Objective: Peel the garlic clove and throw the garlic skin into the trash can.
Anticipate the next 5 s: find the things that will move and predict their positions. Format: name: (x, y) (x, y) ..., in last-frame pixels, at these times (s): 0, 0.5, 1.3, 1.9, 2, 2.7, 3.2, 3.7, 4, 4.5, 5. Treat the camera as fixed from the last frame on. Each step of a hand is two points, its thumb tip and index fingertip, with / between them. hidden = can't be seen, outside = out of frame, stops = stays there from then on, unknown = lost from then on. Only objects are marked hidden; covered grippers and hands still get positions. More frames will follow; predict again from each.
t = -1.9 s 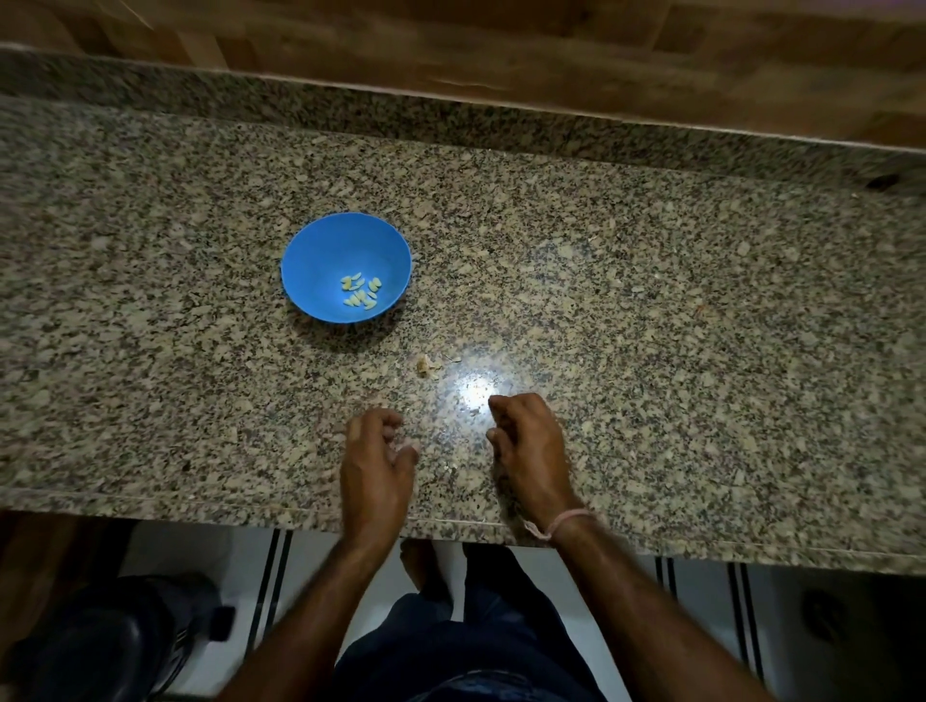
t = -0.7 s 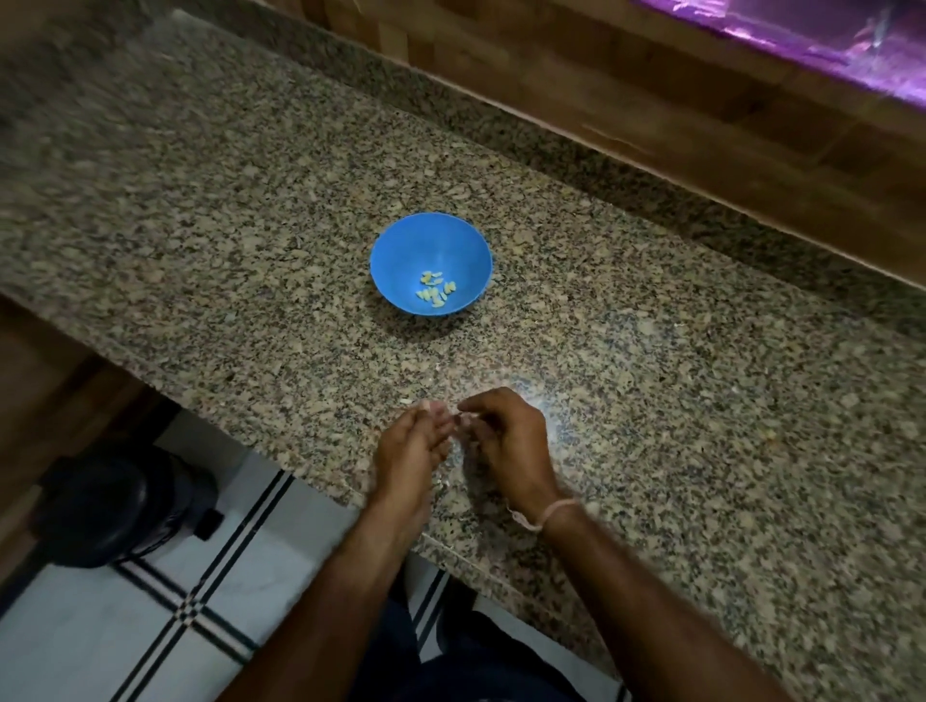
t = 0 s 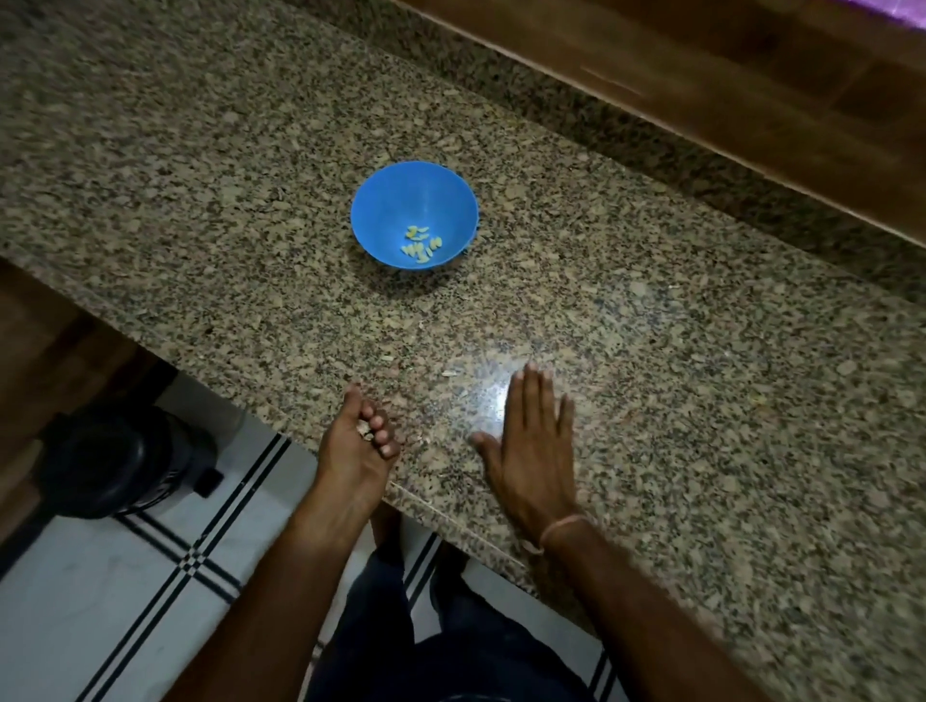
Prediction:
bunch of garlic skins: (365, 430) (340, 443) (343, 456) (356, 459) (355, 458) (363, 451) (372, 450) (379, 445) (383, 442) (373, 453) (368, 458)
left hand: (354, 386)/(369, 413) (322, 396)/(340, 428) (325, 410)/(340, 441) (340, 416)/(354, 446) (342, 414)/(355, 444) (351, 409)/(367, 437) (358, 410)/(374, 435) (399, 394)/(425, 410) (366, 404)/(383, 427) (357, 406)/(375, 439) (352, 411)/(369, 442)
right hand: (476, 424)/(527, 373) (414, 354)/(420, 302) (418, 433)/(413, 383) (420, 426)/(423, 378) (413, 426)/(413, 378) (418, 451)/(431, 387) (433, 435)/(430, 428) (407, 446)/(395, 427) (490, 427)/(472, 410) (436, 432)/(461, 371) (420, 461)/(432, 403)

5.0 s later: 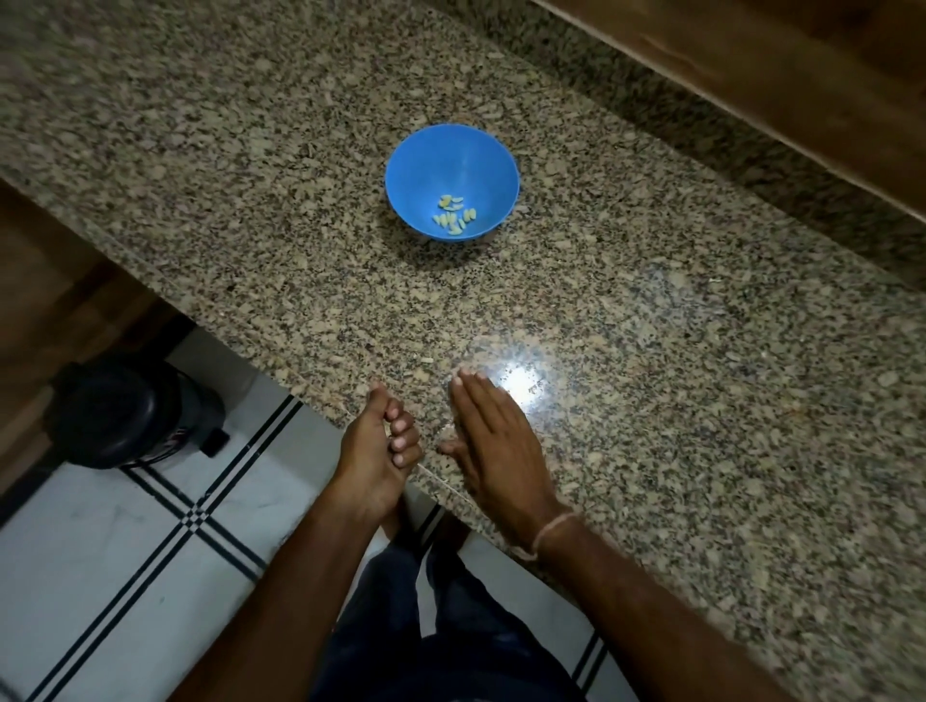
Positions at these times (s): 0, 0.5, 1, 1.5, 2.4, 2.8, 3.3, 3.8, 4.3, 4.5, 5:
bunch of garlic skins: (388, 430) (385, 429) (237, 452) outside hidden hidden hidden hidden hidden hidden hidden
left hand: (375, 381)/(392, 414) (378, 379)/(389, 415) (233, 400)/(234, 436) outside (27, 430)/(58, 419) (66, 410)/(101, 405) outside outside (265, 332)/(265, 299) (348, 334)/(348, 303) (389, 348)/(394, 328)
right hand: (441, 437)/(456, 380) (466, 428)/(455, 423) (292, 422)/(285, 433) outside (81, 404)/(71, 404) (80, 416)/(94, 415) (5, 372)/(31, 386) outside (329, 341)/(344, 326) (411, 343)/(426, 329) (473, 341)/(473, 317)

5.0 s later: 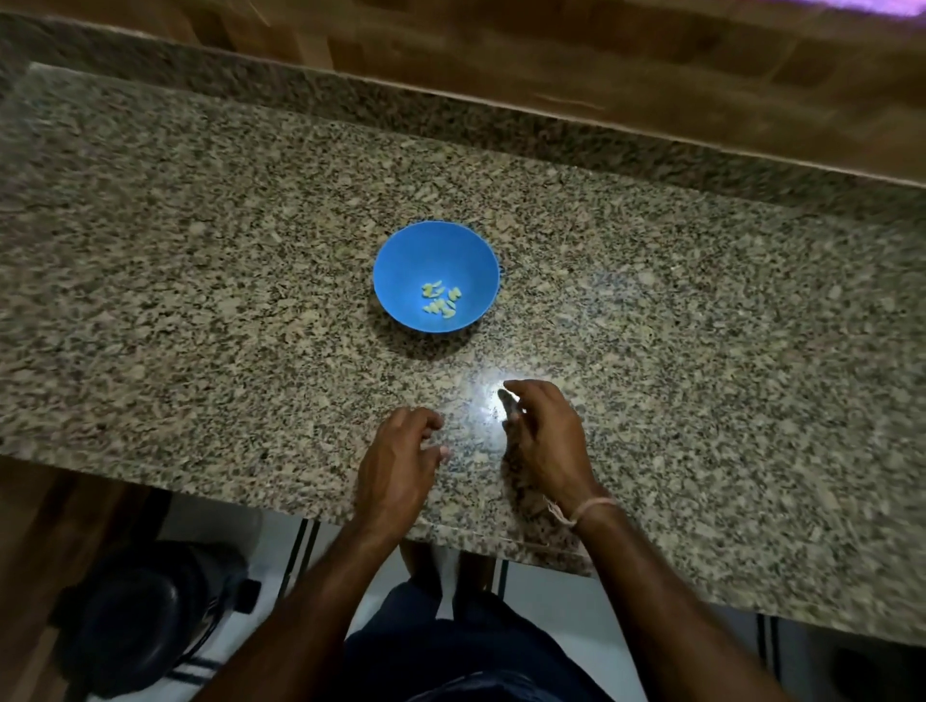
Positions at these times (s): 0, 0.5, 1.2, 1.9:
blue plastic bowl: (437, 276) (437, 276) (437, 276) (473, 275)
peeled garlic clove: hidden (481, 442) (448, 294) hidden
left hand: (443, 446)/(441, 426) (485, 438)/(480, 435) (443, 288)/(440, 288) (438, 291)/(414, 255)
right hand: (516, 407)/(506, 386) (528, 414)/(518, 391) (498, 373)/(502, 346) (508, 302)/(525, 281)

